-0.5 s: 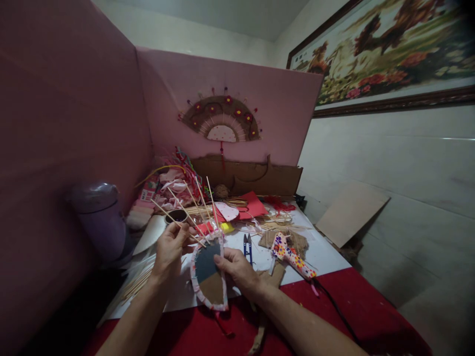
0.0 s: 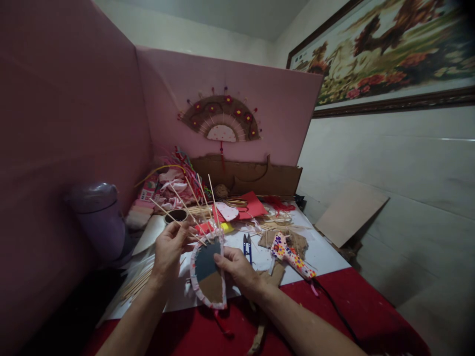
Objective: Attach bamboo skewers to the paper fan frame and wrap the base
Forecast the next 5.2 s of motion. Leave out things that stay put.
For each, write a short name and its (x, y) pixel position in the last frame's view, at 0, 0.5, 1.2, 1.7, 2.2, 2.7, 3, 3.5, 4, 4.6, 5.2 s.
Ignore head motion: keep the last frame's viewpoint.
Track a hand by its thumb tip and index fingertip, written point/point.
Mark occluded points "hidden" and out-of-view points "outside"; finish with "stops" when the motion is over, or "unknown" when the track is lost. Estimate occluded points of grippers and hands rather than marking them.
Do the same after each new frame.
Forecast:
semicircular cardboard fan frame with bamboo skewers: (209, 270) (209, 266) (209, 266) (209, 266) (209, 264) (211, 262) (216, 256) (210, 264) stops
left hand: (193, 221)/(190, 228) (207, 233)/(206, 235) (210, 240)/(207, 242) (210, 239)/(208, 241) (197, 229)/(198, 232) (189, 227)/(190, 236) (205, 231)/(209, 237) (207, 233)/(208, 235) (206, 233)/(206, 237) (207, 234)/(206, 238) (203, 229)/(201, 230)
right hand: (214, 256)/(211, 264) (216, 252)/(213, 260) (216, 252)/(209, 256) (216, 253)/(209, 256) (217, 252)/(212, 258) (220, 247)/(216, 254) (224, 242)/(225, 251) (216, 251)/(211, 254) (215, 252)/(212, 258) (215, 253)/(213, 260) (215, 253)/(213, 262)

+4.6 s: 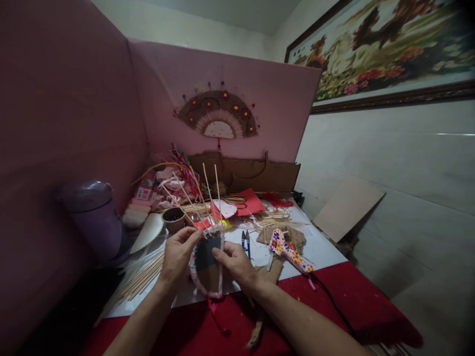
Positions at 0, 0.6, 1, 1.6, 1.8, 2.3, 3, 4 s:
semicircular cardboard fan frame with bamboo skewers: (207, 262) (207, 262) (207, 263) (207, 264) (207, 264) (211, 269) (213, 279) (215, 281)
left hand: (205, 231)/(203, 236) (201, 226)/(199, 228) (200, 228)/(196, 231) (201, 228)/(197, 233) (201, 229)/(196, 233) (205, 233)/(201, 236) (210, 238)/(204, 244) (212, 243)/(209, 240)
right hand: (213, 250)/(211, 257) (213, 250)/(212, 259) (213, 251)/(212, 259) (212, 252)/(210, 259) (212, 251)/(211, 259) (212, 251)/(207, 244) stops

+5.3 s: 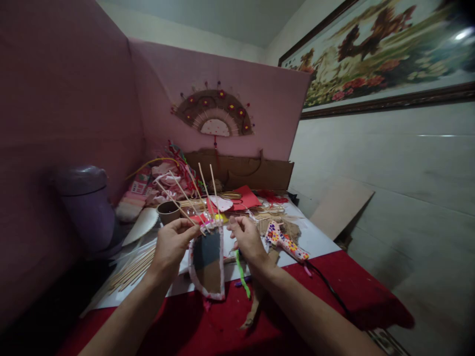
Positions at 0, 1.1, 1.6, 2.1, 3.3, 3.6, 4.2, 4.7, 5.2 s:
floral-patterned hot glue gun: (283, 240) (294, 231) (266, 234) (233, 237) stops
right hand: (229, 215)/(229, 225) (287, 232)/(284, 232) (259, 234)/(256, 252) (223, 238)/(233, 264) (224, 237)/(230, 257) stops

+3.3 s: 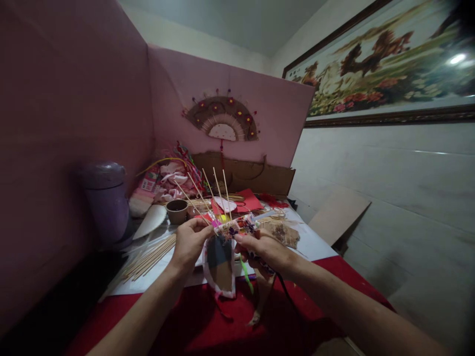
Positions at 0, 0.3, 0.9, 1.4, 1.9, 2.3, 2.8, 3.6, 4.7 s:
floral-patterned hot glue gun: (244, 233) (244, 234) (243, 233) (243, 232) (244, 232) (244, 232) (243, 232) (283, 233) (286, 239)
right hand: (235, 235)/(240, 254) (234, 236)/(241, 255) (234, 235)/(241, 254) (234, 234)/(241, 253) (234, 234)/(243, 254) (234, 234)/(244, 255) (234, 233)/(241, 253) (277, 237)/(282, 232) (219, 239)/(216, 234)

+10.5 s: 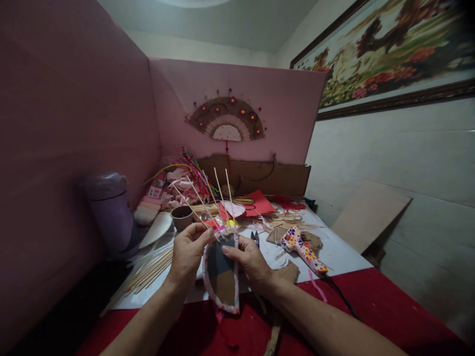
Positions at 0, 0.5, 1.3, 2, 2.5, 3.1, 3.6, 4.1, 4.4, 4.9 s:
semicircular cardboard fan frame with bamboo skewers: (221, 270) (221, 269) (221, 268) (223, 268) (224, 280) (226, 284) (230, 284) (233, 286) (250, 256) (273, 227)
left hand: (219, 228)/(213, 231) (219, 228)/(213, 231) (218, 227)/(214, 229) (206, 225)/(212, 230) (210, 229)/(215, 228) (216, 235)/(219, 239) unknown
right hand: (223, 248)/(220, 243) (223, 248)/(220, 243) (223, 247)/(220, 243) (226, 246)/(220, 241) (223, 260)/(218, 258) (225, 263)/(216, 259) (230, 264)/(219, 254) (229, 266)/(219, 258) (248, 234)/(243, 234) (275, 208)/(262, 201)

